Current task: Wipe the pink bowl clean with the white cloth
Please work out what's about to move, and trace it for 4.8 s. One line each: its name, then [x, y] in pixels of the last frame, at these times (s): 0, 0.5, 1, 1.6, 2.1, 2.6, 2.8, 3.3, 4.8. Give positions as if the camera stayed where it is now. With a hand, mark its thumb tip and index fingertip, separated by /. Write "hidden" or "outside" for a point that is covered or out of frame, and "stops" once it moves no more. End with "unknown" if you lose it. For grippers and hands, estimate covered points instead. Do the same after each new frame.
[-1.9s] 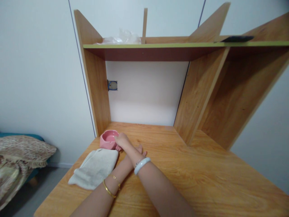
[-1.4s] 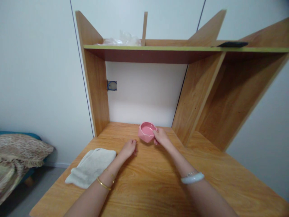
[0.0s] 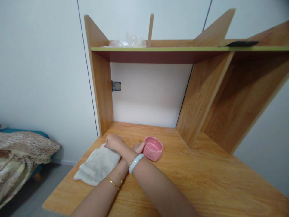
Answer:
white cloth: [98, 165] [133, 134] [180, 137] [170, 150] [172, 152] [173, 153] [174, 153] [175, 155] [172, 160]
left hand: [148, 142]/[148, 147] [146, 141]/[149, 147] [146, 141]/[149, 147] [148, 142]/[149, 149] [150, 143]/[150, 149] [153, 147]/[149, 146] [156, 149]/[150, 146] [158, 153]/[152, 147] [159, 157]/[151, 139]
right hand: [106, 147]/[106, 145] [147, 121]/[146, 124] [189, 124]/[191, 126] [159, 132]/[161, 134] [159, 146]/[161, 154] unknown

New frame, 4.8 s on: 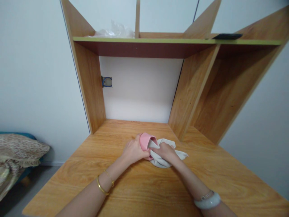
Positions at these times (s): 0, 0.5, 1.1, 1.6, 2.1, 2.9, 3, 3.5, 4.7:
left hand: [149, 151]/[142, 135] [151, 155]/[143, 133] [152, 160]/[143, 135] [152, 158]/[145, 134] [148, 152]/[139, 132] [149, 153]/[143, 133] [149, 152]/[142, 133] [151, 155]/[143, 134] [152, 154]/[143, 136]
right hand: [150, 147]/[157, 151] [152, 143]/[155, 147] [155, 142]/[156, 144] [153, 144]/[156, 147] [154, 143]/[157, 147] stops

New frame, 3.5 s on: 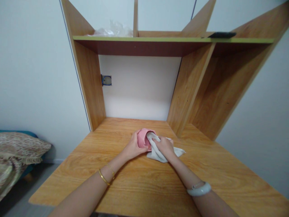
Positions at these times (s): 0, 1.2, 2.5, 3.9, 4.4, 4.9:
right hand: [153, 138]/[156, 141] [154, 138]/[156, 141] [149, 142]/[156, 147] [151, 139]/[156, 147] stops

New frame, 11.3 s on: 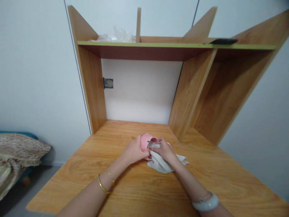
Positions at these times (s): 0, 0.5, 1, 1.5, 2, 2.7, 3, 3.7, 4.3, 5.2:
left hand: [149, 152]/[144, 136] [151, 155]/[146, 136] [146, 152]/[144, 136] [149, 152]/[144, 137] [149, 154]/[145, 138] [151, 148]/[143, 132] [154, 157]/[145, 138] [150, 154]/[145, 138] [149, 151]/[142, 135] [154, 157]/[144, 134]
right hand: [152, 148]/[156, 143] [154, 146]/[158, 139] [152, 143]/[156, 138] [150, 147]/[156, 151] [152, 144]/[155, 148] [154, 143]/[155, 147] [155, 143]/[158, 148] [155, 143]/[154, 143] [150, 148]/[155, 150] [157, 141]/[158, 145]

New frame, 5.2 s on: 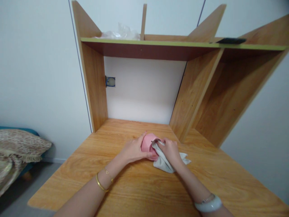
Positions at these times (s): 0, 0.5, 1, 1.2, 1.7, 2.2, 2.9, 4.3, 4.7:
pink bowl: [150, 146] [148, 146] [149, 151] [149, 151] [149, 146] [149, 150] [149, 148] [145, 156] [145, 152]
left hand: [156, 157]/[146, 133] [150, 148]/[144, 132] [151, 152]/[150, 136] [152, 152]/[149, 135] [154, 153]/[144, 135] [150, 149]/[147, 137] [150, 145]/[144, 133] [149, 149]/[148, 141] [144, 137]/[147, 141]
right hand: [158, 141]/[160, 145] [151, 148]/[154, 147] [155, 143]/[156, 139] [153, 144]/[159, 149] [156, 144]/[158, 149] [154, 144]/[158, 142] [159, 143]/[161, 139] [153, 146]/[154, 136] [155, 145]/[156, 138]

